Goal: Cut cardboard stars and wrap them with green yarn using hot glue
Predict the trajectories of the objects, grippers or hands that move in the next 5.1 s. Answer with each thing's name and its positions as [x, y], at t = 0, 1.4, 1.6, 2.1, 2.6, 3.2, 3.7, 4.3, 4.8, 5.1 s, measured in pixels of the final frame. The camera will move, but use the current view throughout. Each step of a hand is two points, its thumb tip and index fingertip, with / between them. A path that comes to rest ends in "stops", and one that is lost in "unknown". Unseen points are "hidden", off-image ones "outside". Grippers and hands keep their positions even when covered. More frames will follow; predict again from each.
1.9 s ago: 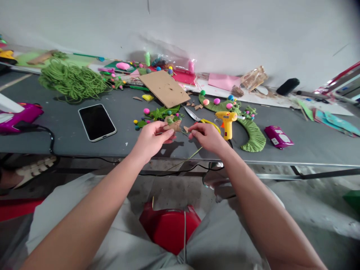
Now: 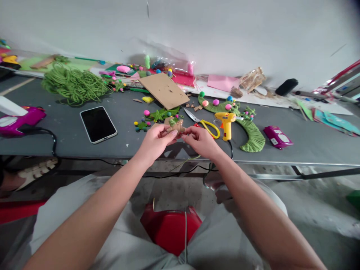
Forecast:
small cardboard star: [178, 127] [183, 136] [185, 139] [184, 140] [181, 139] [178, 131] [181, 136] [186, 148] [183, 145] [179, 138]
strand of green yarn: [196, 157] [199, 153] [199, 153] [199, 153] [198, 153] [194, 158] [196, 157] [198, 155] [197, 156] [184, 140]
left hand: [181, 131]/[176, 131] [184, 137]/[182, 133] [185, 141]/[184, 135] [184, 143]/[183, 136] [184, 142]/[182, 136] [179, 131]/[174, 125] [182, 138]/[177, 129] [187, 152]/[184, 144] [186, 149]/[184, 143] [186, 140]/[180, 135]
right hand: [181, 136]/[183, 139] [194, 130]/[191, 132] [194, 133]/[189, 134] [189, 134]/[188, 136] [187, 134]/[187, 137] [187, 138]/[183, 140] [186, 139]/[182, 140] [187, 138]/[189, 142] [186, 134]/[190, 140] [183, 138]/[182, 142]

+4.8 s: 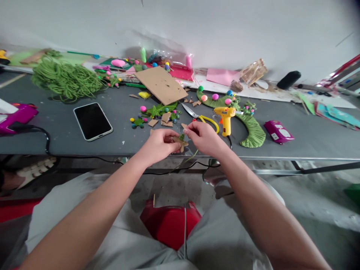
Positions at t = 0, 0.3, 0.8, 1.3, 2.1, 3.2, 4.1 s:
small cardboard star: [181, 142] [176, 134] [175, 129] [179, 134] [175, 134] [178, 141] [174, 131]
strand of green yarn: [195, 153] [181, 136] [180, 133] [185, 136] [180, 136] [196, 154] [180, 137]
left hand: [184, 146]/[182, 140] [183, 136]/[178, 131] [177, 130]/[172, 123] [180, 138]/[178, 130] [178, 136]/[175, 130] [181, 140]/[181, 135] [173, 127]/[171, 124]
right hand: [184, 130]/[187, 137] [181, 135]/[180, 138] [184, 135]/[181, 139] [185, 136]/[181, 139] [183, 137]/[179, 140] [186, 131]/[187, 136] [182, 137]/[178, 141]

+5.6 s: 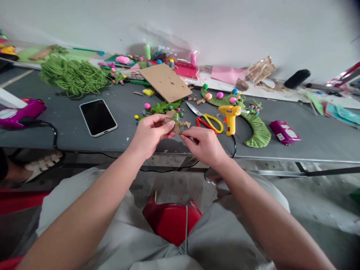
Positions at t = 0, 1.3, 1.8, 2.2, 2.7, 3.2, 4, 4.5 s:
small cardboard star: [178, 127] [178, 129] [180, 139] [174, 125] [180, 141] [176, 127] [176, 132] [178, 131]
strand of green yarn: [182, 135] [182, 137] [202, 151] [182, 137] [203, 152] [181, 136] stops
left hand: [177, 124]/[174, 120] [180, 127]/[175, 124] [183, 140]/[180, 139] [178, 124]/[173, 123] [182, 141]/[180, 140] [179, 126]/[175, 124] [179, 132]/[175, 130] [179, 129]/[175, 124]
right hand: [184, 137]/[180, 141] [184, 139]/[180, 144] [188, 131]/[194, 139] [185, 138]/[186, 148] [190, 136]/[187, 140] [186, 141]/[188, 151] [187, 139]/[188, 147] [184, 140]/[189, 150]

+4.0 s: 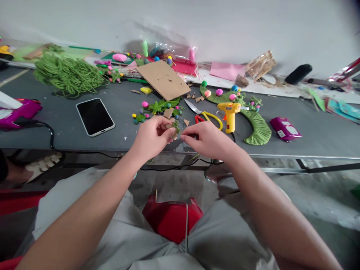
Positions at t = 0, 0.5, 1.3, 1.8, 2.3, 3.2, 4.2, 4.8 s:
small cardboard star: [174, 130] [176, 130] [172, 123] [181, 140] [174, 126] [177, 135] [178, 138] [175, 127]
strand of green yarn: [181, 137] [180, 136] [179, 133] [199, 152] [181, 136] [202, 151] [201, 149] [179, 135]
left hand: [177, 130]/[173, 128] [176, 127]/[172, 122] [172, 121]/[168, 120] [182, 139]/[179, 137] [177, 128]/[172, 127] [180, 134]/[176, 134] [182, 138]/[178, 138] [175, 124]/[171, 123]
right hand: [185, 137]/[186, 145] [182, 139]/[187, 149] [184, 138]/[191, 148] [185, 139]/[185, 145] [183, 137]/[187, 146] [186, 132]/[192, 141] [188, 132]/[192, 139] [182, 139]/[186, 147]

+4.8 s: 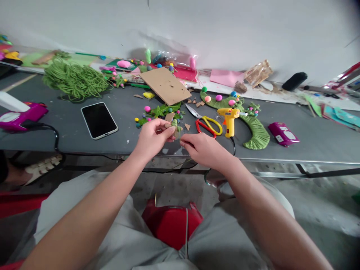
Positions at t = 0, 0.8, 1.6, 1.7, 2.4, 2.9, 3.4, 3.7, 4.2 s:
small cardboard star: [177, 131] [178, 138] [175, 129] [174, 127] [173, 129] [174, 129] [172, 131] [172, 127] [177, 141]
strand of green yarn: [180, 139] [200, 152] [180, 139] [179, 139] [199, 150] [180, 137] [197, 153] [175, 138] [199, 153]
left hand: [177, 128]/[173, 128] [181, 138]/[178, 137] [177, 127]/[172, 126] [176, 126]/[172, 125] [175, 132]/[172, 131] [174, 127]/[170, 124] [174, 133]/[172, 132] [173, 126]/[169, 125] [179, 140]/[176, 139]
right hand: [183, 143]/[187, 151] [188, 135]/[193, 142] [184, 145]/[184, 154] [182, 146]/[184, 155] [184, 132]/[185, 139] [180, 137]/[187, 147] [181, 135]/[186, 143] [178, 141]/[189, 148] [189, 136]/[189, 142]

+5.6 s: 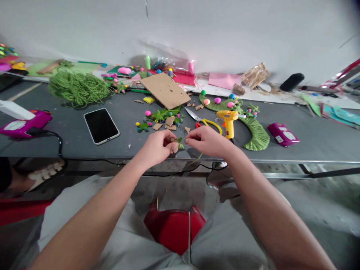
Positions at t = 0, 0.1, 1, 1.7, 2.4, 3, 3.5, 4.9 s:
small cardboard star: [178, 144] [177, 142] [171, 127] [170, 127] [171, 128] [178, 149] [174, 135] [175, 133]
strand of green yarn: [199, 157] [197, 160] [179, 144] [181, 140] [182, 144] [205, 156] [181, 145] [177, 147]
left hand: [178, 144]/[177, 143] [178, 142]/[176, 140] [170, 125]/[165, 122] [169, 126]/[166, 125] [169, 127]/[166, 125] [178, 149]/[178, 149] [176, 134]/[172, 133] [176, 132]/[173, 131]
right hand: [187, 142]/[190, 149] [185, 143]/[188, 151] [182, 149]/[185, 157] [187, 149]/[191, 157] [186, 153]/[198, 158] [190, 140]/[190, 147] [184, 147]/[192, 156] [180, 151]/[190, 156]

